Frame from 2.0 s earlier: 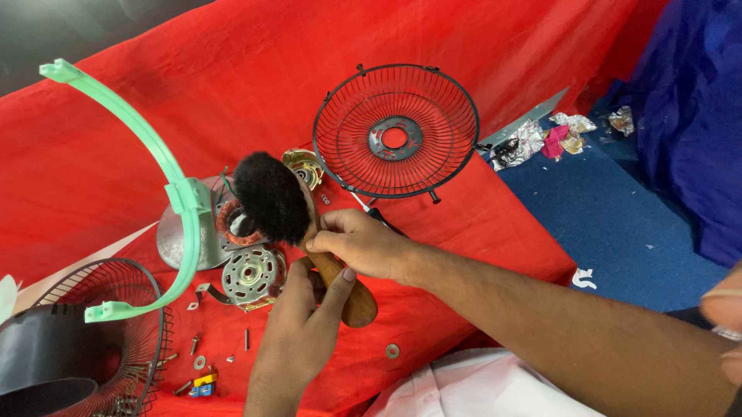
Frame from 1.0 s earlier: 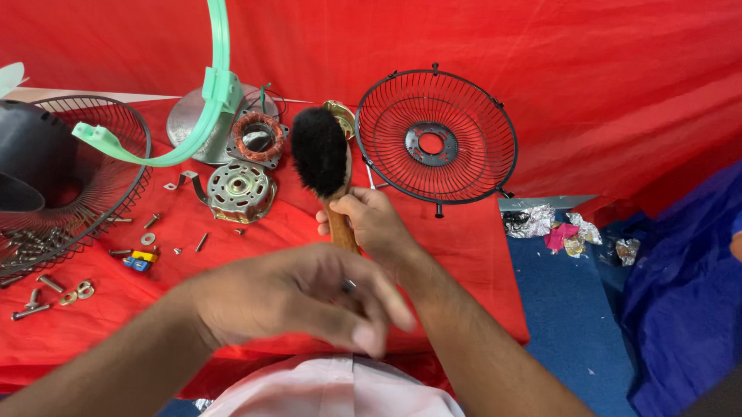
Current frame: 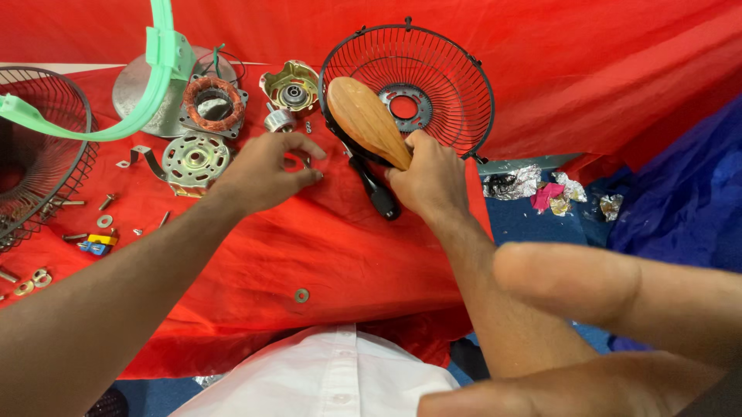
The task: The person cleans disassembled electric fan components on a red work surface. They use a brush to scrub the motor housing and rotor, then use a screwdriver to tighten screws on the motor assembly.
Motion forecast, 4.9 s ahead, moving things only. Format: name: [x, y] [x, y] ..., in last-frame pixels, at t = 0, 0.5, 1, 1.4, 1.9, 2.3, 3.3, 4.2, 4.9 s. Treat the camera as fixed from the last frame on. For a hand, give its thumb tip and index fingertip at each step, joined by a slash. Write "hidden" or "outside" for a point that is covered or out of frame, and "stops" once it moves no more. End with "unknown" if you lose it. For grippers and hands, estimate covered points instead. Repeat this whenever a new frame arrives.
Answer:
wooden brush with black bristles: [377, 133] [357, 118] [348, 119] [359, 118] [314, 87] [283, 88] [358, 102] [254, 41] [248, 79]
silver slotted motor end cover: [196, 162] [196, 162] [196, 162] [211, 162] [204, 85] [198, 118] [186, 205] stops
brass motor housing with bearing: [291, 89] [291, 89] [291, 89] [291, 89] [291, 89] [291, 89] [291, 89] [180, 29] outside
left hand: [315, 177]/[314, 159] [337, 274]/[378, 272] [207, 169]/[153, 110] [238, 185]/[167, 109] [128, 59]/[182, 36] [200, 121]/[192, 82] [265, 87]/[248, 71] outside outside
right hand: [386, 171]/[403, 151] [360, 157]/[373, 145] [356, 163]/[368, 153] [359, 152]/[365, 148] [325, 133]/[319, 134] [301, 135]/[306, 96] [360, 133]/[369, 115] [267, 109]/[295, 34] [272, 133]/[269, 94]

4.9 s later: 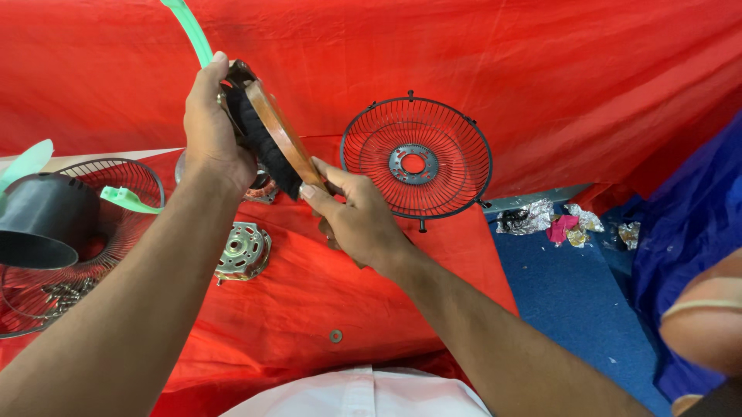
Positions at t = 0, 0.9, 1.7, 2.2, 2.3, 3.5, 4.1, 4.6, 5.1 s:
wooden brush with black bristles: [290, 153] [306, 152] [319, 170] [330, 148] [321, 155] [316, 146] [305, 160] [321, 143] [318, 148]
brass motor housing with bearing: [235, 98] [269, 115] [283, 129] [290, 128] [288, 120] [272, 94] [264, 111] [280, 131] [277, 126]
left hand: [218, 60]/[250, 82] [262, 64]/[283, 91] [277, 80]/[295, 104] [279, 84]/[296, 103] [280, 73]/[292, 96] [269, 67]/[282, 58] [261, 56]/[279, 70] [273, 79]/[290, 98] [259, 77]/[290, 92]
right hand: [308, 192]/[306, 162] [315, 180]/[314, 143] [321, 184]/[311, 173] [335, 182]/[344, 129] [324, 191]/[336, 148] [320, 154]/[305, 148] [308, 185]/[300, 155] [336, 181]/[343, 130] [324, 170]/[313, 151]

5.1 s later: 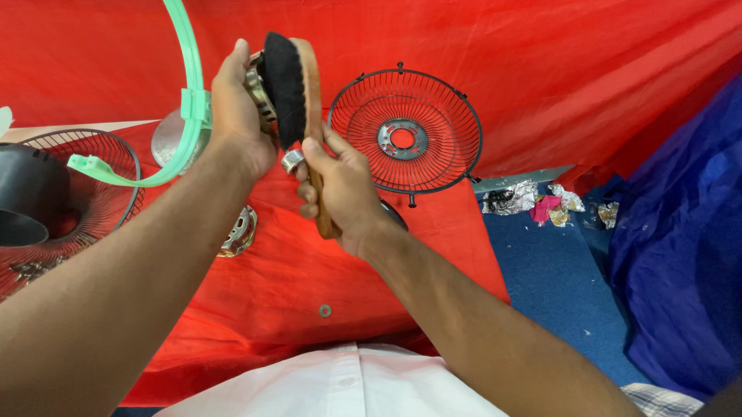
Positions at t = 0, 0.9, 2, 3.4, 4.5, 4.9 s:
wooden brush with black bristles: [304, 122] [300, 141] [302, 137] [295, 126] [319, 80] [294, 114]
brass motor housing with bearing: [260, 95] [249, 98] [258, 93] [258, 75] [249, 64] [251, 73]
left hand: [240, 45]/[273, 62] [238, 41]/[258, 69] [244, 28]/[276, 63] [240, 31]/[259, 47] outside/[271, 26] [245, 9]/[260, 35]
right hand: [310, 144]/[298, 126] [308, 180]/[314, 133] [315, 179]/[323, 137] [311, 171]/[314, 132] [344, 132]/[345, 75] [307, 153]/[314, 108]

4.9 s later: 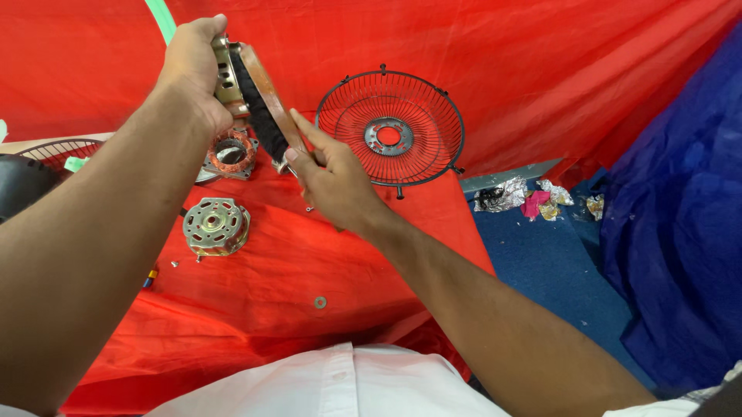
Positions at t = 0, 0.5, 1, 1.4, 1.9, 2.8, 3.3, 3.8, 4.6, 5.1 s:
wooden brush with black bristles: [274, 116] [292, 93] [266, 104] [286, 68] [262, 105] [278, 78] [243, 103] [239, 51] [267, 92] [290, 117]
brass motor housing with bearing: [230, 79] [240, 78] [215, 67] [238, 65] [228, 81] [236, 94] [184, 67] [237, 103] hidden hidden
left hand: [219, 16]/[235, 41] [219, 27]/[258, 48] [200, 9]/[219, 33] [211, 7]/[248, 26] [207, 35]/[226, 51] [191, 28]/[249, 49] [83, 13]/[189, 33] [153, 24]/[235, 52] [202, 22]/[239, 43] [270, 52]/[254, 56]
right hand: [288, 154]/[293, 109] [306, 121]/[303, 88] [286, 147]/[289, 102] [307, 110]/[311, 65] [268, 140]/[279, 97] [300, 137]/[304, 76] [265, 156]/[260, 86] [255, 103]/[254, 29] [277, 138]/[288, 83] [284, 125]/[284, 111]

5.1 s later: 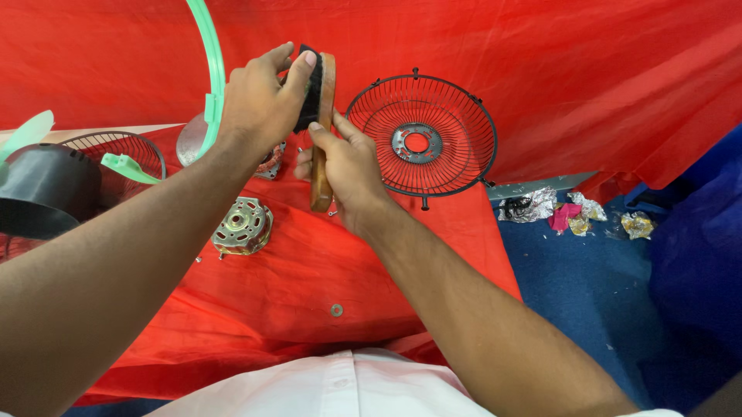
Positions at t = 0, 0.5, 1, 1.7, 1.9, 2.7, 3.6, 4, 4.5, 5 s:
wooden brush with black bristles: [320, 118] [285, 117] [317, 97] [315, 216] [321, 209] [346, 213] [416, 182] [411, 192] [344, 135] [302, 104]
brass motor housing with bearing: hidden [236, 61] [257, 44] [255, 147] [286, 165] [312, 159] [317, 226] stops
metal rotor with shaft: [301, 162] [301, 162] [301, 162] [301, 162] [301, 162] [301, 162] [301, 162] [326, 166] [284, 118] [252, 93]
left hand: [307, 54]/[289, 56] [230, 20]/[243, 36] outside/[246, 5] [254, 113]/[258, 115] [300, 159]/[271, 141] [324, 174]/[313, 132] [327, 210]/[304, 182] [328, 168]/[320, 150] [249, 81]/[286, 88] [239, 62]/[273, 61]
right hand: [315, 126]/[314, 112] [291, 165]/[309, 109] [318, 118]/[328, 87] [345, 251]/[333, 214] [356, 242]/[346, 208] [370, 248]/[373, 215] [414, 222]/[413, 210] [405, 232]/[403, 222] [363, 183]/[365, 146] [315, 135]/[323, 92]

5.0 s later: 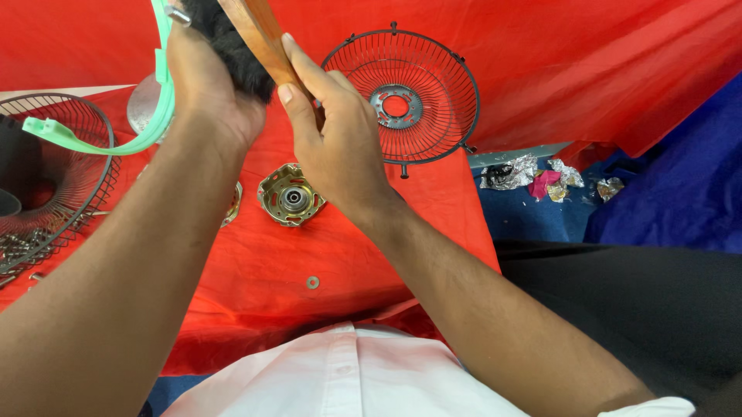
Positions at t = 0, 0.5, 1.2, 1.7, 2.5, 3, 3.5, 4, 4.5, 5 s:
wooden brush with black bristles: [264, 46] [307, 68] [306, 71] [303, 28] [290, 98] [299, 112] [371, 144] [396, 226] [368, 232] [368, 232]
metal rotor with shaft: [195, 23] [258, 55] [232, 1] [278, 69] [219, 126] [234, 124] [248, 121] [264, 159] [274, 169] [274, 183]
left hand: outside [232, 41]/[250, 42] [236, 1]/outside [264, 28]/[291, 51] [230, 105]/[239, 110] [246, 106]/[254, 116] [260, 106]/[264, 116] [270, 135]/[284, 147] [270, 140]/[282, 153] [280, 159]/[280, 170]
right hand: [283, 86]/[289, 32] [322, 110]/[334, 69] [322, 94]/[313, 62] [336, 65]/[332, 28] [305, 110]/[298, 99] [333, 155]/[325, 132] [395, 210]/[403, 174] [433, 243]/[429, 208] [271, 150]/[268, 111] [277, 147]/[284, 139]

